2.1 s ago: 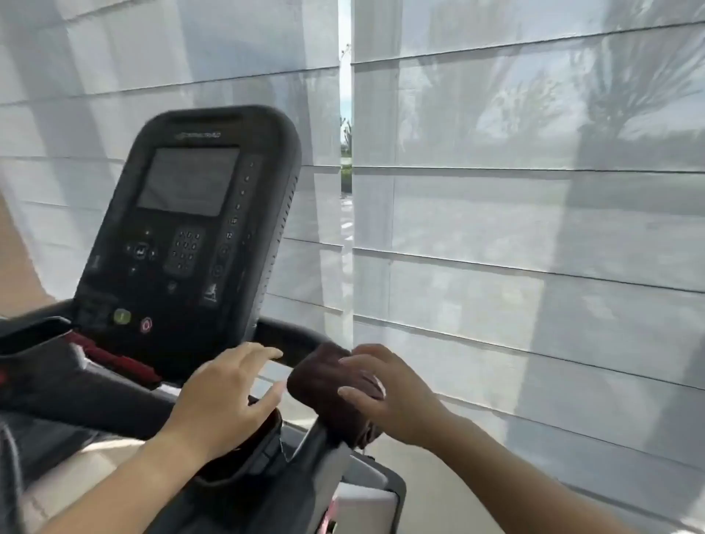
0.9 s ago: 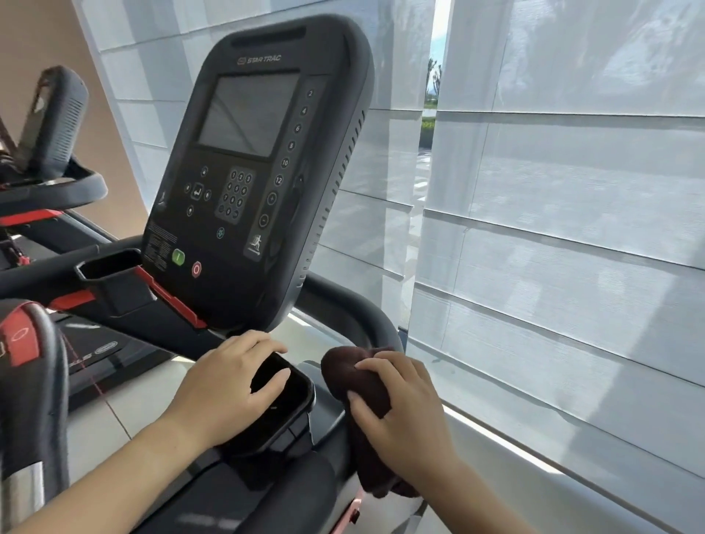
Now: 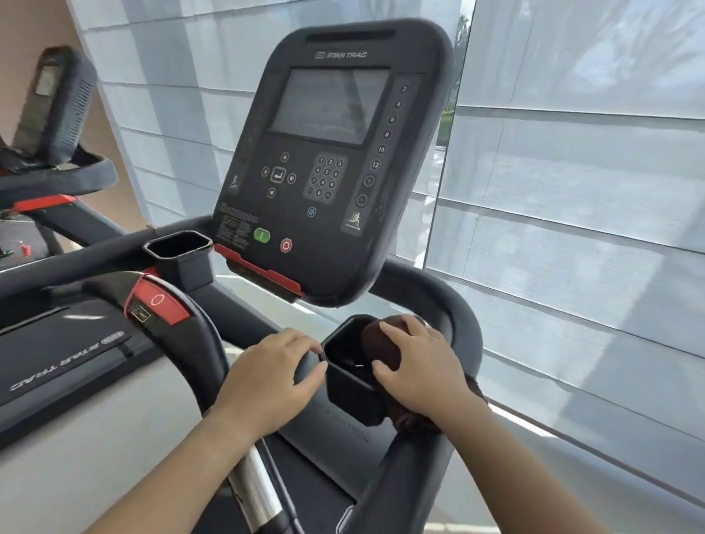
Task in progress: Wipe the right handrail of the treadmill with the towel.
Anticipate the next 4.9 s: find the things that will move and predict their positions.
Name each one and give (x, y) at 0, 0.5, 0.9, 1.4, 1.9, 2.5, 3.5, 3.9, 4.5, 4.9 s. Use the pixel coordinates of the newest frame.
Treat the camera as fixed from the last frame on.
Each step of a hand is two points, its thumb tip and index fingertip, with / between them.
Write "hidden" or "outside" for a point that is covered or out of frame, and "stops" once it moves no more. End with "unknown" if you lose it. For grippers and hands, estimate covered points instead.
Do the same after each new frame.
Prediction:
dark brown towel: (399, 372) (394, 384) (352, 381) (355, 391) (381, 348) (386, 365) (398, 356) (385, 401) outside outside
left hand: (327, 362)/(325, 353) (290, 346)/(288, 344) (286, 341)/(286, 336) (293, 345)/(292, 337) (297, 329)/(297, 318) (293, 329)/(295, 319) (290, 321)/(290, 319) (288, 326)/(290, 323) (279, 500)/(284, 479) outside
right hand: (372, 357)/(377, 321) (372, 360)/(375, 331) (316, 359)/(322, 313) (338, 366)/(332, 327) (352, 325)/(358, 291) (369, 332)/(366, 308) (397, 330)/(401, 296) (379, 375)/(368, 341) (317, 530)/(332, 471) outside

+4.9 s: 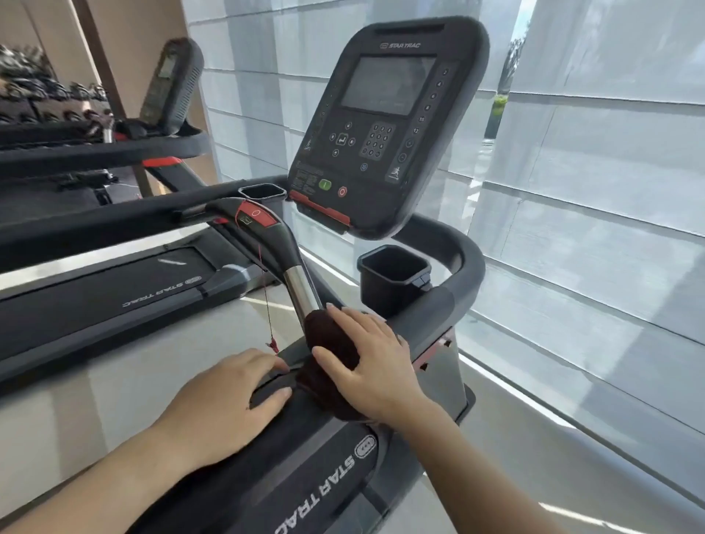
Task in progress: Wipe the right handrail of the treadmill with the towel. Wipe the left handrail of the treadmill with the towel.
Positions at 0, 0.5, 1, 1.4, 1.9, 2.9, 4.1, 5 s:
dark brown towel: (334, 363) (314, 382) (208, 466) outside outside outside outside (292, 300)
left hand: (294, 382)/(298, 364) (237, 452)/(240, 426) outside/(133, 486) outside outside outside outside (264, 254)/(286, 254)
right hand: (317, 345)/(324, 305) (301, 361)/(304, 332) (178, 454)/(219, 410) (35, 521)/(91, 453) (61, 503)/(99, 450) outside/(14, 481) (67, 491)/(125, 450) (297, 283)/(322, 260)

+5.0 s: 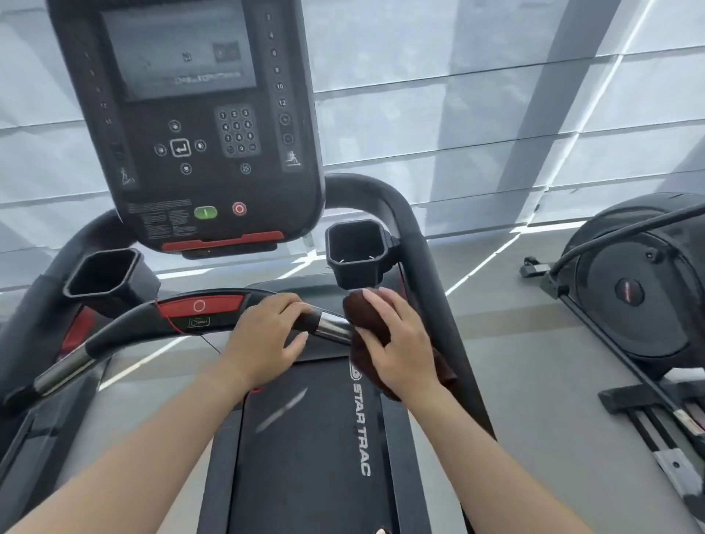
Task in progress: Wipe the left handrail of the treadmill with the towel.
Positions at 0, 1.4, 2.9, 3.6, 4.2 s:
dark brown towel: (380, 344) (264, 311) (223, 303) (172, 311) (101, 337)
left hand: (305, 335)/(308, 314) (223, 306)/(229, 285) (152, 294)/(169, 305) (100, 317)/(114, 325) (9, 373)/(17, 357)
right hand: (362, 328)/(366, 293) (256, 293)/(272, 269) (192, 282)/(204, 261) (137, 308)/(136, 279) (50, 346)/(60, 322)

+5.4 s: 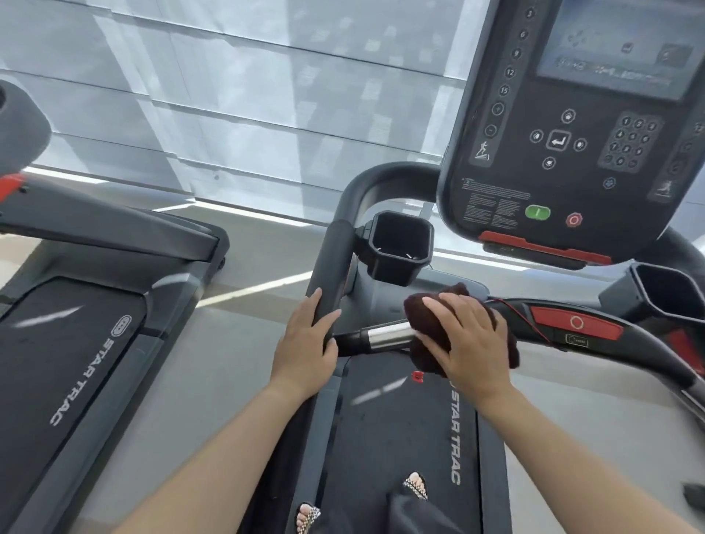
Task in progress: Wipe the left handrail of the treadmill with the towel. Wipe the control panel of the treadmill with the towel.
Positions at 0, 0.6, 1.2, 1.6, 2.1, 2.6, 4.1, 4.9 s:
dark brown towel: (452, 333) (424, 306) (393, 232) (400, 220) (411, 222) (427, 252) (416, 246) (309, 338)
left hand: (332, 336)/(337, 304) (338, 295)/(324, 258) (343, 234)/(333, 218) (343, 233)/(332, 216) (342, 233)/(333, 216) (341, 233)/(334, 218) (332, 250)/(330, 236) (294, 407)/(270, 372)
right hand: (423, 330)/(430, 300) (398, 279)/(401, 258) (372, 210)/(373, 194) (383, 196)/(382, 177) (396, 206)/(389, 190) (411, 246)/(402, 227) (409, 237)/(404, 212) (282, 336)/(277, 303)

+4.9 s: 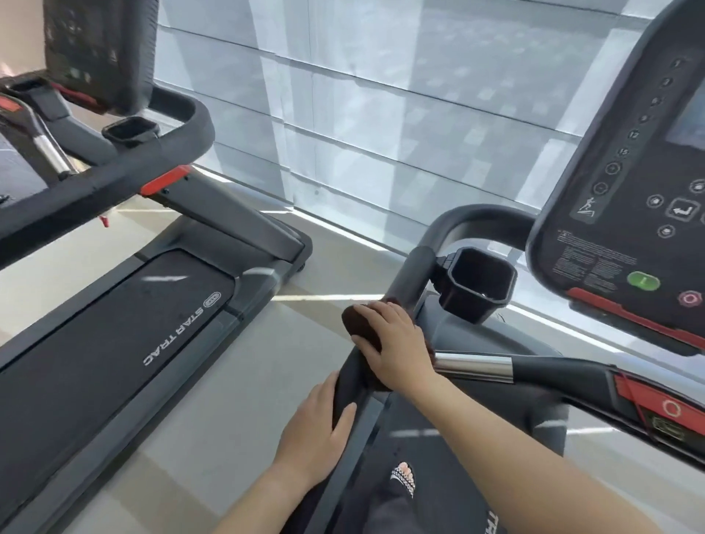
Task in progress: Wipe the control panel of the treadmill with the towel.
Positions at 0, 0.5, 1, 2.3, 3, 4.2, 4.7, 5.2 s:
dark brown towel: (377, 341) (375, 348) (380, 341) (331, 414) (319, 446) outside outside outside
left hand: (351, 397)/(337, 361) (353, 397)/(347, 369) (355, 396)/(345, 365) (295, 493)/(293, 458) (257, 508)/(264, 497) outside outside outside
right hand: (355, 332)/(357, 303) (353, 338)/(359, 310) (351, 337)/(351, 316) (298, 394)/(304, 368) (283, 430)/(290, 402) outside outside outside/(234, 502)

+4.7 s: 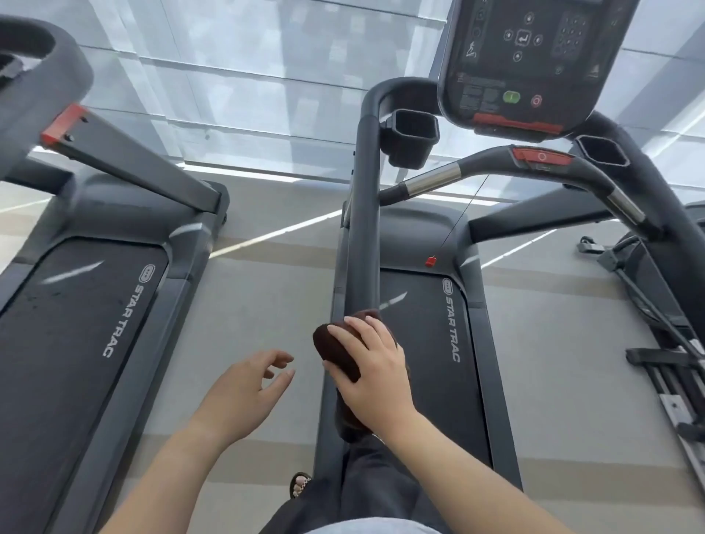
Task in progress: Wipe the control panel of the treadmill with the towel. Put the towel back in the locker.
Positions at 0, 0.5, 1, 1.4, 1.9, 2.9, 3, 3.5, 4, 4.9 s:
dark brown towel: (352, 358) (354, 318) (375, 383) (532, 460) outside hidden hidden hidden hidden hidden
left hand: (293, 367)/(295, 355) (305, 357)/(308, 345) (334, 348)/(336, 339) (498, 395)/(498, 382) outside unknown
right hand: (328, 361)/(332, 327) (332, 308)/(338, 275) (364, 370)/(369, 335) (521, 426)/(529, 390) outside unknown

